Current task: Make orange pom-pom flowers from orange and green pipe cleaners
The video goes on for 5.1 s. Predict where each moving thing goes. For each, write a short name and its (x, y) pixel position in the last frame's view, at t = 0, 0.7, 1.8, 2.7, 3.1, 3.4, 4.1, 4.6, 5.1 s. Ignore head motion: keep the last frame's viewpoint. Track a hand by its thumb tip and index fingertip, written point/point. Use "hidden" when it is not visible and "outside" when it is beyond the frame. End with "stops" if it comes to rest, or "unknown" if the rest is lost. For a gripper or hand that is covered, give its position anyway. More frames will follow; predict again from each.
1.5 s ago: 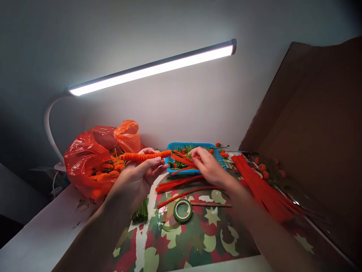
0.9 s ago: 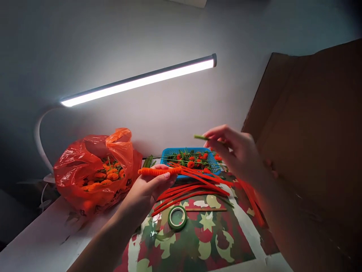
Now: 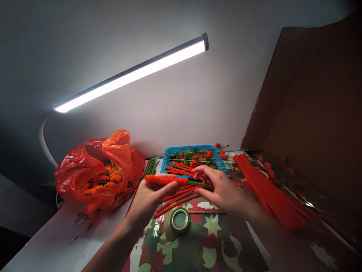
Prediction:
coiled orange pipe cleaner: (166, 181) (170, 179) (162, 175) (165, 178) (166, 179) (169, 181) (175, 192) (175, 201) (177, 185)
green pipe cleaner: (197, 184) (191, 186) (188, 185) (189, 188) (191, 187) (193, 190) (201, 181) (196, 181) (194, 179)
left hand: (178, 183)/(177, 180) (175, 179)/(177, 175) (168, 173)/(172, 173) (173, 177)/(177, 176) (174, 177)/(178, 176) (179, 180)/(182, 180) (182, 188)/(179, 183) (185, 194)/(189, 187) (181, 187)/(182, 182)
right hand: (197, 189)/(193, 180) (193, 186)/(193, 192) (197, 192)/(200, 201) (197, 196)/(201, 205) (198, 195)/(205, 206) (199, 194)/(205, 206) (206, 169)/(202, 170) (198, 182)/(191, 178) (207, 180)/(198, 180)

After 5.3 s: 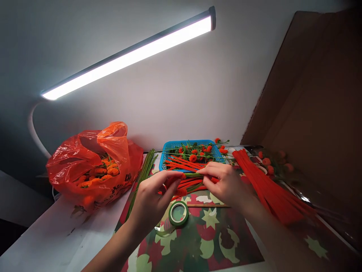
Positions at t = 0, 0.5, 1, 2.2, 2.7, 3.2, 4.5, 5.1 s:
coiled orange pipe cleaner: (178, 180) (179, 194) (178, 181) (179, 182) (181, 183) (182, 182) (183, 180) (180, 178)
green pipe cleaner: (193, 175) (194, 180) (193, 174) (194, 170) (197, 173) (197, 173) (197, 183) (198, 172)
left hand: (180, 182)/(183, 178) (183, 186)/(188, 184) (179, 181)/(180, 174) (179, 181)/(185, 176) (184, 185)/(187, 175) (184, 184)/(188, 182) (183, 184)/(185, 178) (176, 178)/(176, 183)
right hand: (207, 175)/(196, 176) (207, 179)/(196, 181) (201, 176)/(197, 178) (209, 170)/(201, 174) (204, 173)/(199, 177) (202, 175)/(195, 180) (196, 175)/(194, 177) (203, 170)/(200, 166)

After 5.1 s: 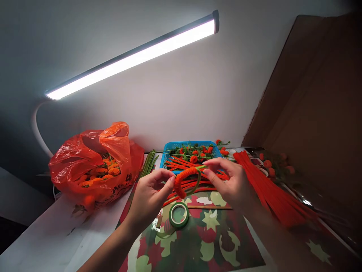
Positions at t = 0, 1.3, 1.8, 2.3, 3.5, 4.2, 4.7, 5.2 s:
coiled orange pipe cleaner: (181, 179) (188, 171) (177, 177) (177, 188) (178, 185) (172, 197) (170, 194) (177, 185)
green pipe cleaner: (199, 173) (200, 171) (190, 190) (177, 206) (179, 171) (178, 203) (179, 204) (178, 198)
left hand: (177, 179)/(177, 183) (173, 188)/(181, 171) (170, 168)/(177, 160) (173, 170)/(178, 164) (189, 191)/(187, 184) (181, 207)/(178, 201) (178, 202)/(174, 196) (179, 181)/(186, 183)
right hand: (204, 171)/(201, 167) (214, 169)/(209, 171) (187, 202)/(190, 199) (172, 214)/(184, 228) (182, 201)/(185, 213) (188, 216)/(200, 222) (194, 213)/(208, 219) (193, 208)/(199, 219)

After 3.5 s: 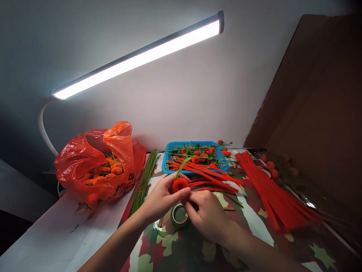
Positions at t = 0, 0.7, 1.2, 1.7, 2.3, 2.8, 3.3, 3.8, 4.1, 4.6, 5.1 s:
coiled orange pipe cleaner: (180, 185) (174, 196) (172, 193) (179, 185) (170, 190) (171, 189) (184, 185) (187, 175) (188, 179) (190, 180) (189, 184)
green pipe cleaner: (182, 171) (180, 203) (181, 203) (180, 198) (175, 175) (176, 175) (173, 206) (195, 176) (198, 178) (200, 180) (198, 183)
left hand: (191, 191)/(189, 184) (183, 207)/(180, 200) (180, 202)/(176, 196) (181, 181)/(188, 183) (170, 176)/(173, 185) (173, 170)/(177, 180) (186, 176)/(186, 188) (185, 178)/(183, 187) (186, 187)/(187, 175) (180, 185)/(183, 182) (179, 183)/(179, 185)
right hand: (184, 201)/(187, 213) (190, 216)/(202, 223) (196, 213)/(210, 219) (195, 208)/(201, 219) (180, 215)/(188, 226) (181, 209)/(189, 222) (193, 178)/(190, 183) (202, 178)/(195, 175) (200, 177)/(202, 186) (201, 176)/(204, 185) (199, 181)/(202, 189)

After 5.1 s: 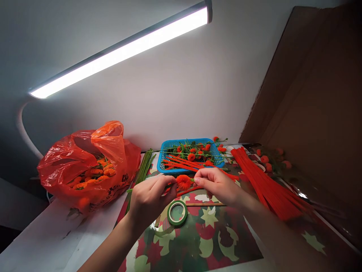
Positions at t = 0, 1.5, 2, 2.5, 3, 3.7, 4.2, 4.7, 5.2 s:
coiled orange pipe cleaner: (184, 182) (187, 186) (183, 187) (187, 184) (191, 203) (188, 202) (188, 201) (191, 192) (191, 182)
green pipe cleaner: (193, 181) (193, 184) (196, 193) (198, 202) (201, 211) (196, 205) (182, 192) (186, 186) (169, 166)
left hand: (174, 182)/(174, 184) (178, 190)/(180, 189) (185, 191)/(186, 182) (182, 190)/(183, 182) (182, 191)/(175, 202) (177, 183)/(167, 194) (174, 180)/(165, 190) (172, 179)/(168, 177) (195, 193)/(187, 207)
right hand: (194, 179)/(198, 187) (191, 186)/(197, 196) (189, 185)/(200, 199) (194, 184)/(209, 198) (183, 196)/(181, 199) (181, 195)/(184, 198) (181, 194)/(184, 197) (185, 182)/(188, 187) (190, 173)/(189, 172)

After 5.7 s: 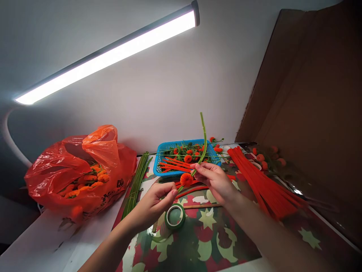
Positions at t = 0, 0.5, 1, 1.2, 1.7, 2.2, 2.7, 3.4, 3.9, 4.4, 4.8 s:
coiled orange pipe cleaner: (186, 180) (188, 190) (184, 191) (184, 195) (183, 194) (187, 183) (187, 188) (189, 186) (183, 176) (181, 181) (181, 195)
green pipe cleaner: (200, 159) (194, 156) (196, 157) (196, 161) (196, 163) (202, 166) (201, 174) (203, 180) (198, 171) (197, 173) (194, 177)
left hand: (179, 189)/(167, 206) (187, 197)/(188, 200) (186, 198)/(192, 194) (189, 199)/(189, 211) (189, 196)/(189, 208) (181, 187)/(176, 204) (181, 191)/(169, 206) (177, 191)/(160, 204) (168, 176)/(162, 189) (177, 182)/(178, 182) (175, 188)/(181, 192)
right hand: (195, 164)/(193, 168) (190, 170)/(189, 175) (187, 179)/(190, 178) (186, 185)/(190, 181) (183, 191)/(189, 184) (193, 173)/(197, 175) (181, 197)/(179, 189) (182, 193)/(182, 190) (190, 173)/(187, 173) (186, 178)/(187, 176) (187, 188)/(187, 185)

